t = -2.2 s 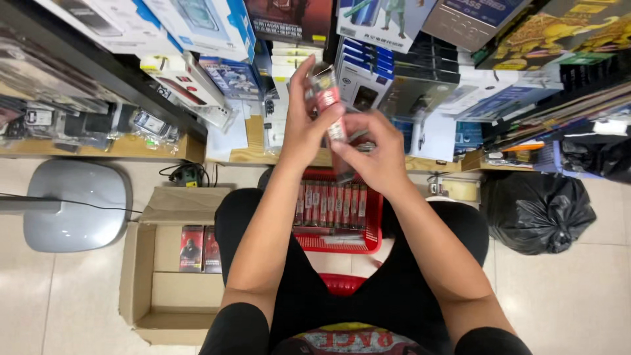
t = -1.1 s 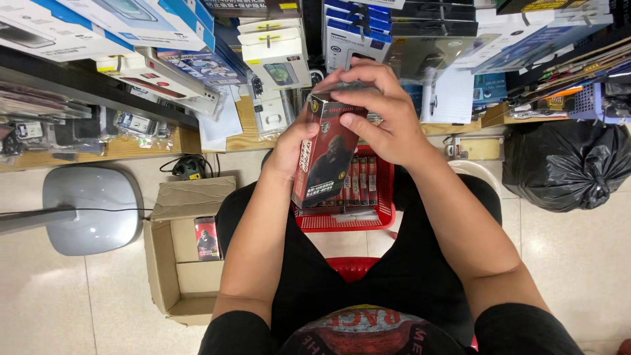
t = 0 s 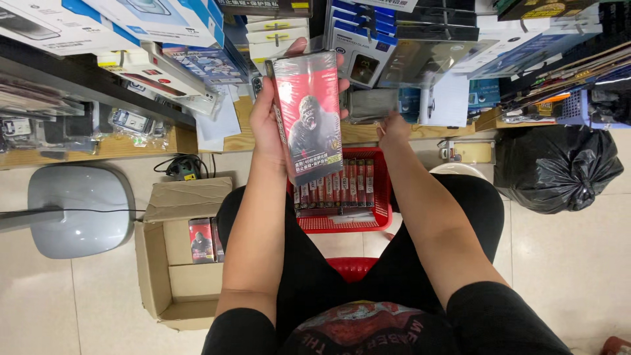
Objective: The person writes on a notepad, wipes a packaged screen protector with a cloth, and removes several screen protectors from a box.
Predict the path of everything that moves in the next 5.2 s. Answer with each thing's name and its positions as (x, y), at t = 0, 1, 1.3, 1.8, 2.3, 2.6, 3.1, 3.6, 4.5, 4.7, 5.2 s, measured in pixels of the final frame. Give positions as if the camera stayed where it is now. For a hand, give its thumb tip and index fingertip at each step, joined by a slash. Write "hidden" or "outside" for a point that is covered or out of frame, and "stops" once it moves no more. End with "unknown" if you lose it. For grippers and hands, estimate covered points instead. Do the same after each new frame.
red screen protector box: (308, 116) (326, 124) (323, 128) (328, 115) (317, 104) (335, 143) (307, 96) (322, 101) (339, 121) (311, 94) (318, 95)
gray cloth: (373, 104) (369, 100) (369, 103) (352, 99) (308, 148) (329, 100) (313, 155) (311, 132) (401, 59) (384, 81) (327, 145)
left hand: (267, 81)/(305, 46) (298, 91)/(330, 56) (284, 89)/(329, 56) (296, 69)/(331, 66) (275, 69)/(337, 73) (314, 89)/(348, 87) (267, 58)/(307, 52) (287, 77)/(339, 87) (322, 94)/(332, 90) (284, 73)/(301, 68) (290, 76)/(312, 85)
right hand: (391, 113)/(388, 114) (377, 71)/(382, 71) (356, 96)/(353, 89) (368, 100)/(357, 83) (310, 160)/(292, 144) (328, 117)/(328, 94) (326, 154)/(309, 149) (317, 144)/(298, 134) (417, 68)/(415, 46) (393, 102)/(384, 89) (337, 154)/(326, 147)

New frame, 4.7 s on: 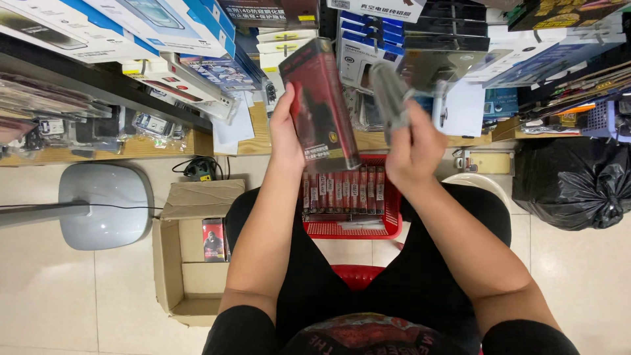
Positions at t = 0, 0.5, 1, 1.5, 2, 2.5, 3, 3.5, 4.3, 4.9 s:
red screen protector box: (320, 106) (326, 108) (354, 151) (318, 105) (343, 139) (355, 137) (335, 105) (326, 108) (317, 109) (347, 148)
gray cloth: (390, 96) (331, 158) (376, 103) (330, 174) (353, 122) (393, 79) (330, 133) (318, 158) (310, 173) (350, 109)
left hand: (295, 86)/(312, 81) (299, 90)/(322, 98) (346, 104)/(364, 97) (293, 83)/(317, 86) (324, 95)/(342, 90) (341, 116)/(346, 95) (301, 89)/(334, 84) (286, 82)/(344, 90) (294, 86)/(298, 69) (342, 106)/(342, 77)
right hand: (400, 116)/(391, 104) (340, 167)/(330, 160) (385, 116)/(377, 103) (345, 179)/(332, 179) (367, 133)/(355, 122) (401, 100)/(407, 75) (344, 144)/(327, 137) (330, 161)/(313, 154) (320, 187)/(305, 188) (367, 123)/(347, 114)

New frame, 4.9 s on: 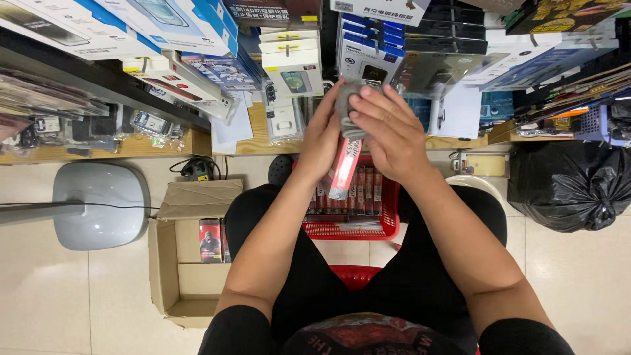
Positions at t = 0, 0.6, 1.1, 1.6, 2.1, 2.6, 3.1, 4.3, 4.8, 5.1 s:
red screen protector box: (348, 148) (330, 118) (339, 126) (349, 131) (320, 106) (319, 108) (349, 144) (344, 143) (351, 139) (314, 108)
gray cloth: (352, 108) (343, 134) (330, 131) (387, 81) (331, 126) (310, 160) (352, 102) (338, 116) (390, 76) (311, 171)
left hand: (343, 106)/(344, 78) (321, 84)/(312, 66) (325, 93)/(319, 68) (338, 113)/(320, 72) (303, 100)/(322, 88) (277, 81)/(321, 77) (334, 100)/(367, 113) (318, 103)/(354, 117) (347, 114)/(348, 87) (288, 82)/(290, 69)
right hand: (368, 122)/(349, 114) (363, 146)/(348, 140) (342, 144)/(329, 139) (398, 98)/(398, 76) (342, 139)/(328, 138) (319, 172)/(304, 165) (358, 121)/(344, 105) (347, 130)/(331, 119) (400, 92)/(405, 72) (327, 178)/(312, 176)

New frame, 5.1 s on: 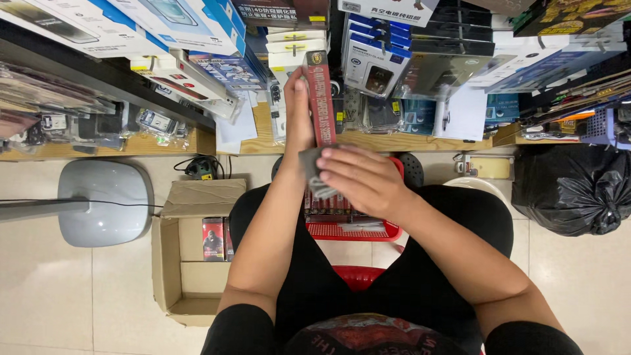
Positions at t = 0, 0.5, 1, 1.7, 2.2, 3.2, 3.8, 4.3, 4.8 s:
red screen protector box: (320, 108) (355, 153) (367, 115) (331, 102) (345, 119) (355, 106) (332, 100) (316, 104) (307, 102)
gray cloth: (317, 172) (356, 113) (425, 88) (358, 110) (363, 105) (403, 98) (358, 106) (393, 98) (348, 114)
left hand: (295, 83)/(297, 70) (357, 115)/(347, 78) (371, 150)/(351, 79) (340, 129)/(320, 67) (356, 137)/(354, 84) (349, 129)/(346, 74) (349, 122)/(323, 68) (293, 85)/(289, 86) (277, 93)/(295, 101)
right hand: (333, 178)/(319, 176) (374, 126)/(360, 117) (443, 92)/(442, 73) (367, 134)/(357, 118) (373, 123)/(362, 104) (419, 100)/(415, 82) (369, 124)/(356, 105) (405, 105)/(402, 91) (353, 132)/(340, 121)

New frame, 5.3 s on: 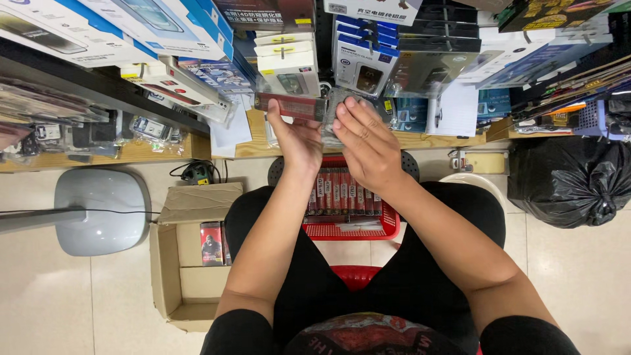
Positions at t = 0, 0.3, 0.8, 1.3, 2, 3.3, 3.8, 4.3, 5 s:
red screen protector box: (298, 106) (300, 115) (284, 112) (297, 105) (349, 145) (348, 153) (324, 113) (293, 107) (315, 96)
gray cloth: (338, 113) (334, 123) (344, 119) (315, 160) (357, 99) (377, 97) (400, 100) (378, 114) (362, 119)
left hand: (272, 100)/(286, 104) (278, 107)/(294, 107) (241, 99)/(272, 87) (264, 95)/(296, 71) (333, 117)/(346, 99) (349, 149)/(370, 108) (323, 122)/(305, 70) (288, 108)/(260, 63) (337, 120)/(285, 66)
right hand: (344, 134)/(329, 123) (337, 141)/(322, 134) (365, 126)/(346, 116) (334, 166)/(318, 164) (365, 115)/(352, 100) (394, 99)/(385, 91) (419, 76)/(411, 79) (390, 112)/(412, 106) (370, 104)/(372, 97)

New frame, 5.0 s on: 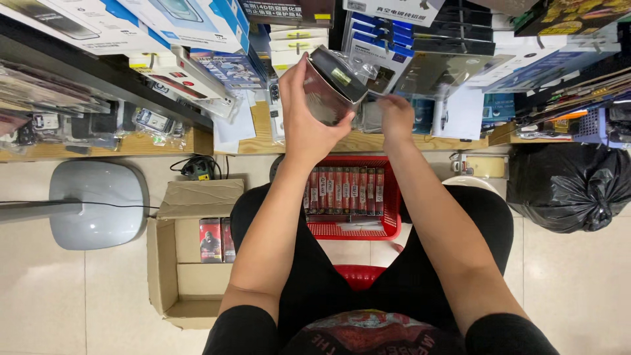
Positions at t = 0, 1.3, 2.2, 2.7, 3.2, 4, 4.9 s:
red screen protector box: (331, 89) (382, 118) (370, 98) (369, 99) (374, 101) (362, 114) (293, 108)
screen protector in white sleeve: hidden hidden hidden hidden (389, 90) (408, 75) (403, 78)
left hand: (351, 114)/(303, 56) (380, 143)/(384, 90) (370, 115)/(357, 78) (363, 113)/(365, 77) (363, 120)/(376, 89) (361, 136)/(365, 77) (302, 109)/(276, 100)
right hand: (379, 102)/(381, 95) (424, 92)/(397, 89) (394, 111)/(390, 111) (381, 112)/(384, 101) (382, 117)/(386, 112) (448, 73)/(449, 77) (456, 67)/(459, 74)

